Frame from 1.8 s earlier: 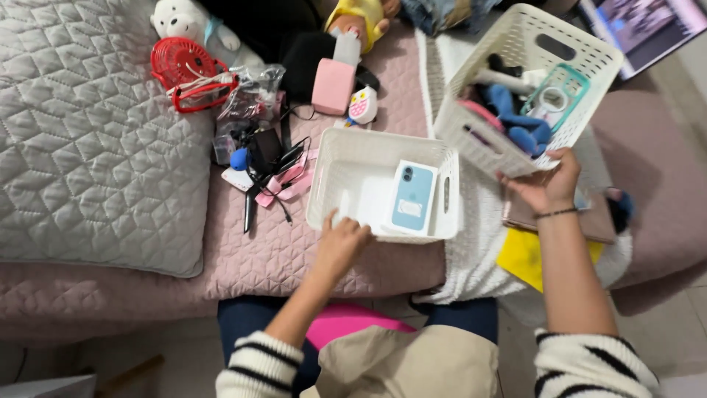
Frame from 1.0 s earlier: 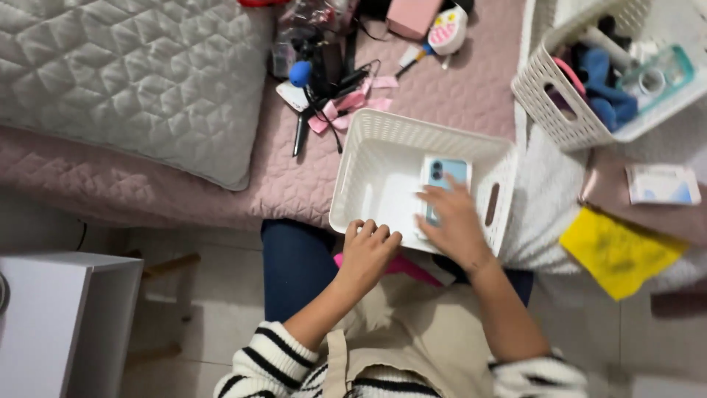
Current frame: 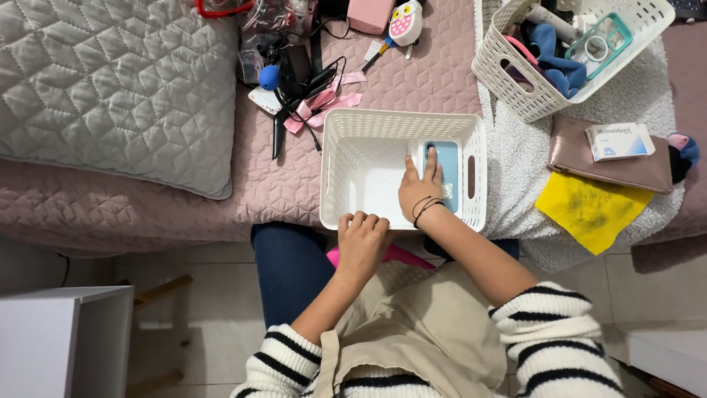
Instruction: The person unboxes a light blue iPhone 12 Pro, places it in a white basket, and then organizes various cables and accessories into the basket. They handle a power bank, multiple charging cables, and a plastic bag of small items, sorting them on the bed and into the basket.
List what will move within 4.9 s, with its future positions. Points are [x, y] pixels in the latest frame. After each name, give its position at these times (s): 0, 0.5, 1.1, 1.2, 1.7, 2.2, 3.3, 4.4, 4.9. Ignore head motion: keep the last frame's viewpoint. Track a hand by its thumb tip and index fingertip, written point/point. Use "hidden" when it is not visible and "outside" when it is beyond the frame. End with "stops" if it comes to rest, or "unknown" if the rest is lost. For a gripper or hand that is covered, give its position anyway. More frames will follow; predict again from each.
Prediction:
light blue iPhone box: [441, 175] [438, 177] [437, 182] [437, 182] [437, 182] [437, 182] [437, 182] [430, 180] [428, 185]
black power bank: [295, 64] [295, 64] [293, 60] [294, 66] [262, 147] [460, 257] [480, 184] [441, 181] [436, 188]
short black USB cable: hidden hidden hidden hidden hidden [415, 325] [267, 197] [275, 153] [275, 153]
left hand: [390, 232]/[383, 232] [395, 240]/[392, 230] [304, 65]/[281, 62] [292, 64]/[283, 72] [247, 198]/[238, 212] [414, 284]/[418, 295] [286, 202]/[284, 189] [425, 135]/[409, 137] [420, 156]/[415, 147]
right hand: [416, 199]/[410, 173] [413, 203]/[405, 177] [366, 280]/[360, 274] [365, 278]/[358, 274] [376, 293]/[379, 252] [440, 268]/[439, 253] [466, 189]/[494, 167] [481, 185]/[514, 169] [448, 211]/[466, 181]

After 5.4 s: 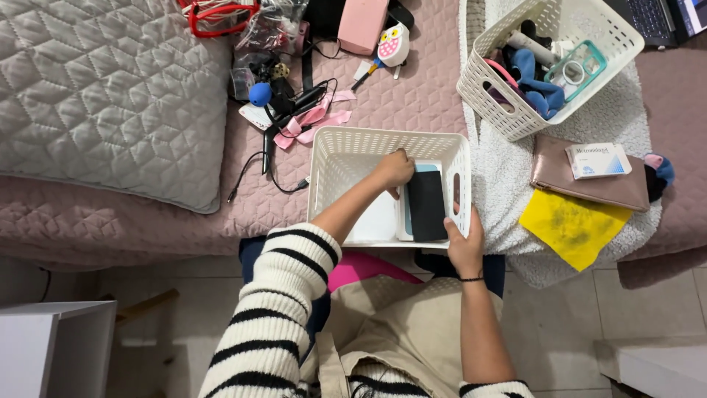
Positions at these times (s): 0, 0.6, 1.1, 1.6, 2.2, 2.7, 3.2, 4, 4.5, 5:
light blue iPhone box: [418, 200] [408, 202] [406, 219] [396, 228] [357, 212] [369, 221] [370, 213] [397, 190] [360, 193] [353, 193]
black power bank: [426, 205] [419, 203] [415, 207] [400, 227] [353, 223] [361, 235] [360, 223] [396, 178] [352, 193] [345, 191]
left hand: [415, 164]/[407, 163] [410, 154]/[395, 159] [414, 175]/[409, 168] [430, 238]/[450, 200] [409, 227]/[410, 214] [350, 199]/[317, 178] [322, 225]/[322, 212] [324, 220]/[313, 195] [326, 225]/[314, 197] [339, 229]/[323, 204]
right hand: [448, 220]/[458, 200] [454, 215]/[458, 202] [461, 211]/[462, 202] [466, 210]/[456, 205] [467, 212]/[454, 211] [436, 220]/[457, 198] [379, 227]/[405, 196] [417, 188]/[422, 197] [363, 212]/[376, 215] [341, 212]/[358, 211]

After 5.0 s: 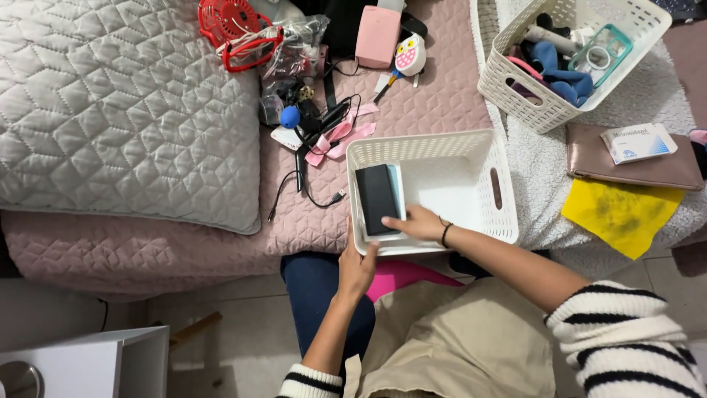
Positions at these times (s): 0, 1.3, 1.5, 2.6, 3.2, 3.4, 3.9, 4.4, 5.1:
black power adapter with cord: hidden [305, 115] [305, 115] [305, 115] [307, 112] [298, 109] [224, 40] [417, 293] [520, 296]
left hand: [379, 236]/[359, 214] [333, 218]/[328, 193] [323, 162]/[325, 153] [217, 82]/[231, 85] [324, 101]/[301, 97] [307, 99]/[296, 97] [197, 36]/[233, 15] [428, 285]/[437, 281] [571, 284]/[562, 290]
right hand: [377, 220]/[391, 218] [409, 246]/[412, 227] [406, 307]/[399, 306] [415, 273]/[407, 273] [415, 268]/[409, 267] [413, 270]/[406, 268] [418, 271]/[410, 265] [438, 259]/[399, 267] [534, 307]/[519, 267]

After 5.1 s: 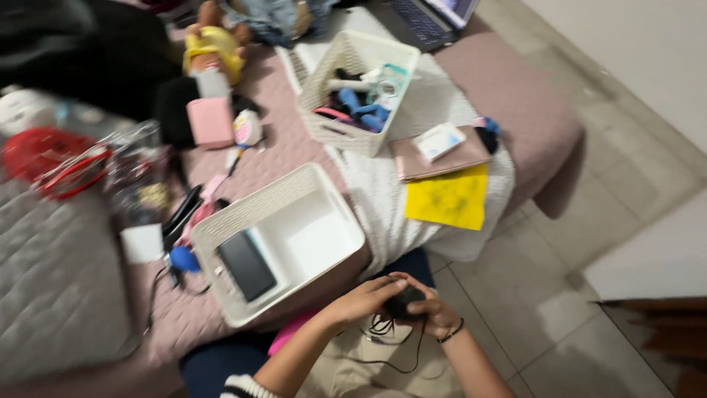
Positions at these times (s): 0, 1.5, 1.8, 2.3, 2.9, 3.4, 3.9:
white plastic basket: [277, 242] [277, 242] [277, 242] [297, 232] stops
black power adapter with cord: [404, 303] [415, 119] stops
clear plastic bag: [135, 171] [135, 171] [135, 171] [135, 171] [135, 171] [135, 168] [84, 194]
left hand: [404, 282]/[411, 287] [312, 257]/[306, 261] [242, 288]/[234, 274] [217, 297]/[213, 279] [167, 200]/[134, 191] [131, 195]/[140, 207] outside/[23, 159]
right hand: [408, 310]/[393, 277] [353, 205]/[356, 192] [282, 298]/[283, 281] [294, 298]/[288, 294] [288, 302]/[284, 297] [284, 301]/[281, 298] [290, 302]/[286, 298]

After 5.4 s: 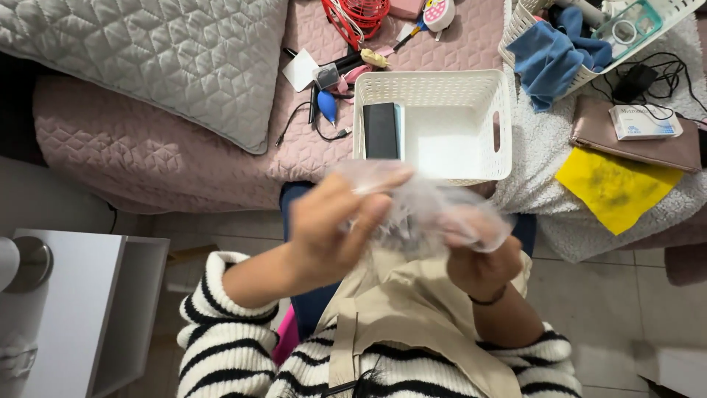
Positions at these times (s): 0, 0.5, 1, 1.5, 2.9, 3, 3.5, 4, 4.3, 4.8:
clear plastic bag: [420, 212] [431, 227] [410, 213] [419, 219] [450, 204] [432, 201] [272, 9] [323, 14] [324, 17] [335, 39]
tangled bundle of white and black cables: [407, 230] [430, 240] [396, 216] [386, 222] [397, 184] [389, 173] [383, 140] [461, 156] [612, 134] [549, 113]
left hand: [382, 204]/[399, 176] [392, 233]/[386, 233] [407, 260]/[385, 259] [422, 260]/[405, 262] [362, 177]/[366, 163] [350, 159]/[358, 160] outside [310, 81]/[302, 69] [323, 76]/[324, 82] [319, 96]/[315, 104]
right hand: [471, 244]/[466, 235] [479, 227]/[472, 241] [461, 221]/[472, 210] [393, 259]/[401, 240] [402, 150]/[390, 143] [398, 148]/[384, 142] [400, 138]/[381, 133] [479, 167]/[455, 163] [627, 137]/[605, 114] [528, 120]/[574, 101]

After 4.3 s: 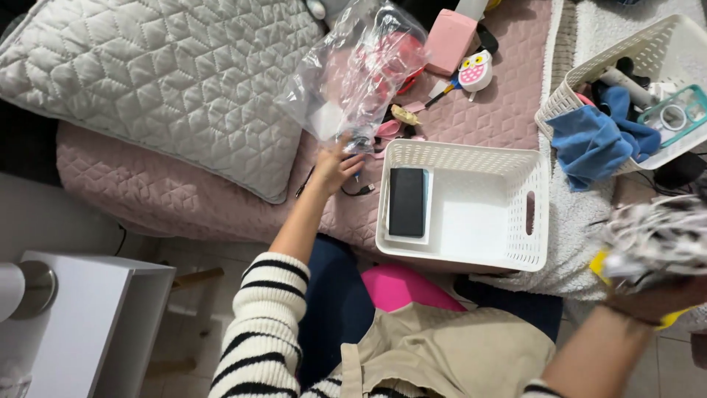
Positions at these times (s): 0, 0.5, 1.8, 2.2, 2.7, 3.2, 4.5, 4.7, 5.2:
clear plastic bag: [356, 75] [367, 100] [512, 364] [522, 363] [464, 296] [367, 57] stops
tangled bundle of white and black cables: [657, 241] [586, 202] [581, 214] [581, 214] [581, 214] [581, 214] [591, 208] [587, 210] [592, 215]
small coiled black cable: hidden hidden [444, 307] [459, 304] [507, 326] [521, 309] hidden hidden hidden
left hand: [349, 134]/[349, 135] [343, 152]/[338, 158] [428, 310]/[443, 312] [456, 310]/[477, 293] [355, 228]/[368, 213] [337, 125]/[304, 119] [412, 229]/[421, 228] [413, 233]/[423, 230] [537, 306]/[558, 300]
right hand: [675, 250]/[649, 214] [563, 209]/[614, 192] [425, 321]/[428, 302] [441, 301]/[451, 286] [496, 324]/[496, 297] [516, 309]/[526, 286] [556, 229]/[590, 217] [561, 243]/[576, 238] [634, 269]/[633, 302]

